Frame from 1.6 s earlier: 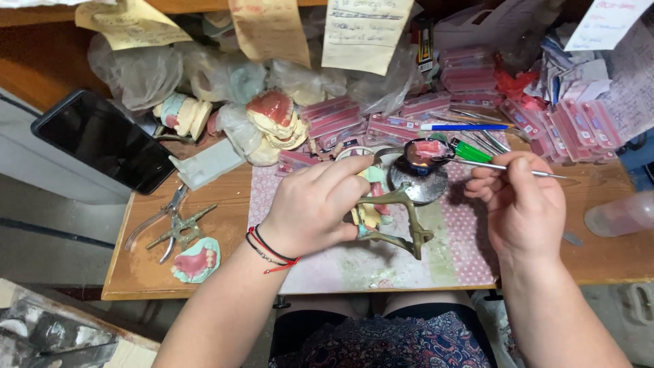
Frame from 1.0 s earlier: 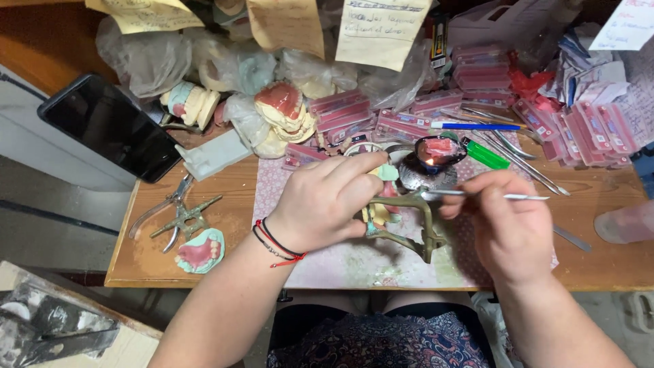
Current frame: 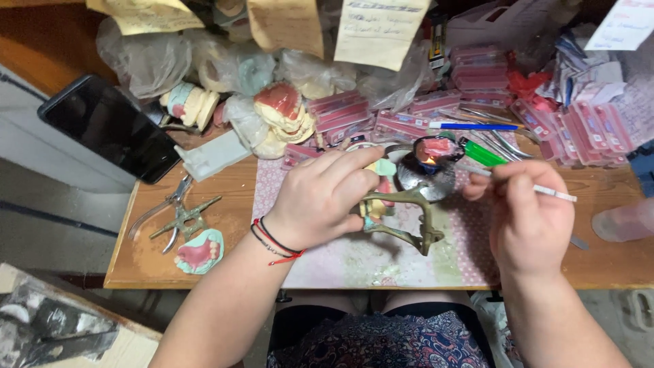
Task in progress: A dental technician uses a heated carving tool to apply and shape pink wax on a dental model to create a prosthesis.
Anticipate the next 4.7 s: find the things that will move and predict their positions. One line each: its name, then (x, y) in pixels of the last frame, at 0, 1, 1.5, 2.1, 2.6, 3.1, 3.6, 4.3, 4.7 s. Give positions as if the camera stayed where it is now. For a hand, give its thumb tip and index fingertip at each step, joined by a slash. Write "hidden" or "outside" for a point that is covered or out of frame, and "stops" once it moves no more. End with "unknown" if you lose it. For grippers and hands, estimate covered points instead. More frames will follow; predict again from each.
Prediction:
thin metal wax carving tool: (516, 183) (514, 168) (486, 192) (451, 219) (521, 179) (511, 169) (454, 227) (522, 203) (506, 169)
left hand: (380, 211)/(370, 182) (366, 208)/(369, 180) (366, 204)/(371, 180) (367, 201)/(373, 183) (360, 207)/(368, 178) (364, 193)/(359, 182) (389, 219)/(374, 195) (376, 191)/(363, 187) (356, 189)/(360, 187)
right hand: (516, 170)/(499, 174) (527, 158)/(509, 161) (490, 185)/(476, 184) (438, 216)/(430, 210) (527, 165)/(505, 169) (522, 155)/(504, 161) (447, 232)/(433, 222) (517, 187)/(483, 188) (518, 159)/(495, 162)

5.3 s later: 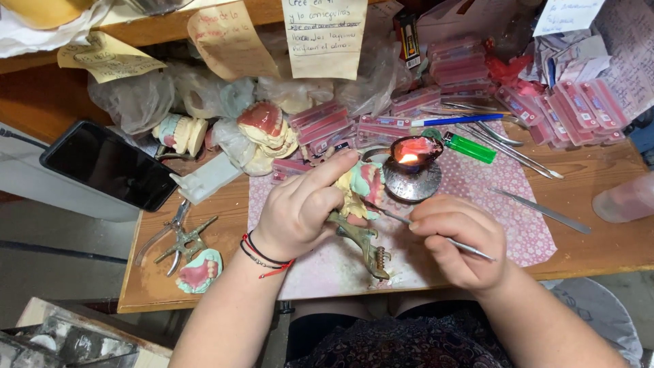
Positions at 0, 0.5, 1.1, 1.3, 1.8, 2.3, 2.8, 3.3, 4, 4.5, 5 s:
dental model with pink wax on metal articulator: (360, 213) (356, 209) (355, 208) (354, 209) (355, 209) (354, 207) (348, 205) (347, 207) (347, 208) (349, 208) (343, 204)
thin metal wax carving tool: (433, 233) (434, 240) (490, 162) (482, 180) (438, 235) (445, 232) (489, 167) (450, 226) (440, 235) (433, 225) (447, 232)
left hand: (347, 236)/(342, 203) (346, 226)/(336, 198) (317, 207)/(324, 194) (315, 205)/(326, 196) (345, 214)/(336, 195) (349, 201)/(332, 195) (357, 226)/(324, 183) (359, 227)/(326, 185) (359, 228)/(323, 190) (360, 225)/(324, 192) (357, 222)/(320, 187)
right hand: (427, 240)/(411, 228) (427, 251)/(411, 239) (499, 148)/(480, 154) (501, 168)/(478, 173) (434, 246)/(418, 235) (448, 239)/(428, 235) (500, 153)/(479, 159) (465, 238)/(442, 227) (448, 248)/(424, 234) (438, 238)/(418, 223) (456, 238)/(435, 234)

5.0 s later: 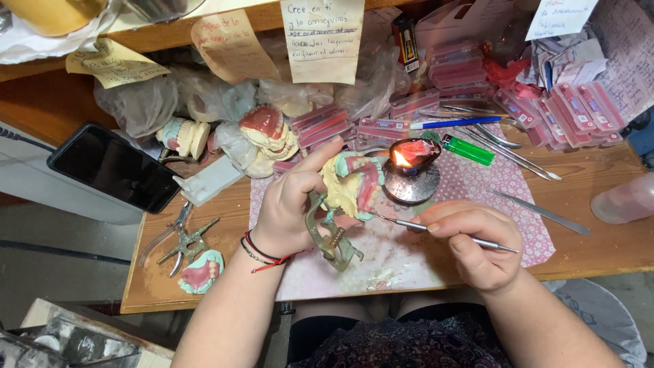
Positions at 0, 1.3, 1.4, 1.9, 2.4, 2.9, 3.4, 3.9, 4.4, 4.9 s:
dental model with pink wax on metal articulator: (343, 204) (329, 196) (328, 197) (324, 198) (331, 196) (339, 200) (311, 189) (301, 177) (305, 174) (300, 180)
thin metal wax carving tool: (446, 232) (462, 224) (446, 233) (448, 233) (432, 230) (464, 210) (509, 162) (492, 196) (496, 212) (487, 213)
round metal alcohol burner: (411, 181) (411, 181) (411, 181) (411, 181) (411, 181) (411, 181) (411, 181) (411, 181) (415, 203) (412, 200)
left hand: (357, 222)/(320, 187) (344, 227)/(310, 179) (343, 228)/(311, 181) (339, 235)/(327, 160) (342, 228)/(316, 181) (354, 224)/(330, 177) (332, 215)/(296, 165) (332, 202)/(279, 151) (337, 203)/(288, 150) (332, 206)/(281, 155)
right hand: (454, 237)/(433, 234) (480, 236)/(457, 222) (461, 243)/(440, 231) (468, 243)/(446, 234) (442, 240)/(420, 228) (458, 209)/(438, 201) (514, 150)/(501, 155) (498, 170)/(487, 187) (501, 187)/(491, 206) (507, 220)/(497, 204)

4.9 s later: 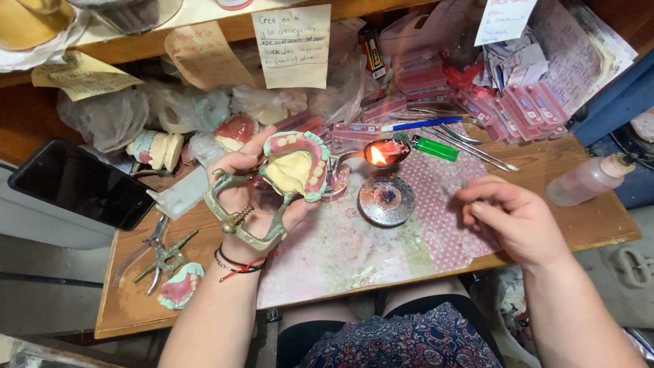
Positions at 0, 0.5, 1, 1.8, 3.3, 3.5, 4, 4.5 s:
left hand: (307, 208)/(254, 161) (308, 205)/(260, 164) (308, 206)/(262, 163) (310, 204)/(266, 161) stops
right hand: (471, 211)/(461, 196) (451, 210)/(444, 203) (443, 211)/(444, 201) (403, 224)/(407, 211) (395, 230)/(399, 213) (398, 226)/(392, 212) (396, 232)/(412, 225) (390, 230)/(395, 218)

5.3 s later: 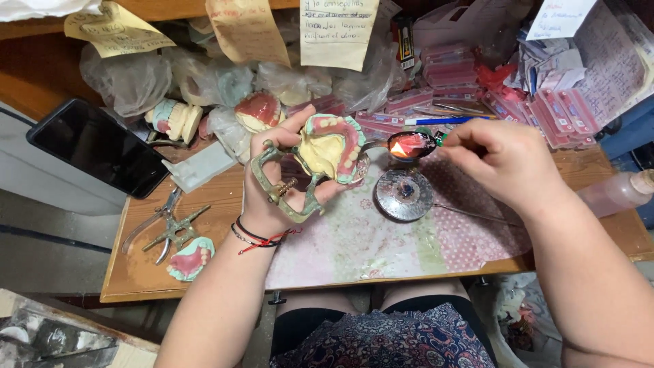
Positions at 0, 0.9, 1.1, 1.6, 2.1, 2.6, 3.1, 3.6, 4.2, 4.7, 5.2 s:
dental model with pink wax on metal articulator: (311, 163) (313, 160) (313, 159) (314, 163) (313, 163) (318, 167) (334, 225) (312, 227) (316, 226) (319, 226) (311, 228)
thin metal wax carving tool: (477, 215) (477, 215) (482, 212) (491, 207) (493, 197) (494, 200) (491, 201) (488, 202) (496, 204) (487, 201) (487, 201)
round metal alcohol burner: (404, 194) (405, 194) (415, 203) stops
long metal wax knife: (505, 155) (505, 155) (505, 155) (505, 155) (505, 155) (505, 155) (505, 155) (505, 155) (505, 155) (502, 151) (539, 185)
left hand: (334, 187)/(298, 141) (340, 186)/(299, 140) (339, 186)/(299, 140) (338, 190)/(298, 143) (338, 190)/(298, 144) (343, 192)/(302, 142) (347, 264)/(335, 199) (316, 255)/(271, 183) (309, 247)/(280, 187) (304, 242)/(277, 194) (296, 242)/(270, 199)
right hand: (443, 151)/(450, 150) (399, 229)/(420, 170) (414, 240)/(422, 177) (501, 225)/(498, 205) (503, 216)/(493, 198) (488, 209)/(492, 198) (489, 211)/(495, 196) (489, 211)/(496, 196) (514, 203)/(517, 199) (512, 164)/(501, 129) (507, 201)/(503, 199)

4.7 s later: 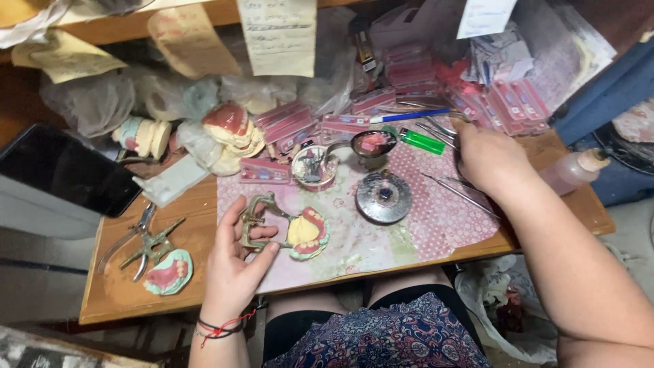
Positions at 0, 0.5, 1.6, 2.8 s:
dental model with pink wax on metal articulator: (288, 228) (277, 230) (274, 229) (280, 226)
long metal wax knife: (460, 142) (487, 172) (329, 177) (425, 204)
left hand: (274, 245)/(245, 201) (263, 245)/(235, 206) (302, 247)/(295, 243) (304, 249)/(298, 230)
right hand: (469, 154)/(458, 121) (462, 189)/(458, 187) (306, 211)/(317, 212) (400, 198)/(413, 198)

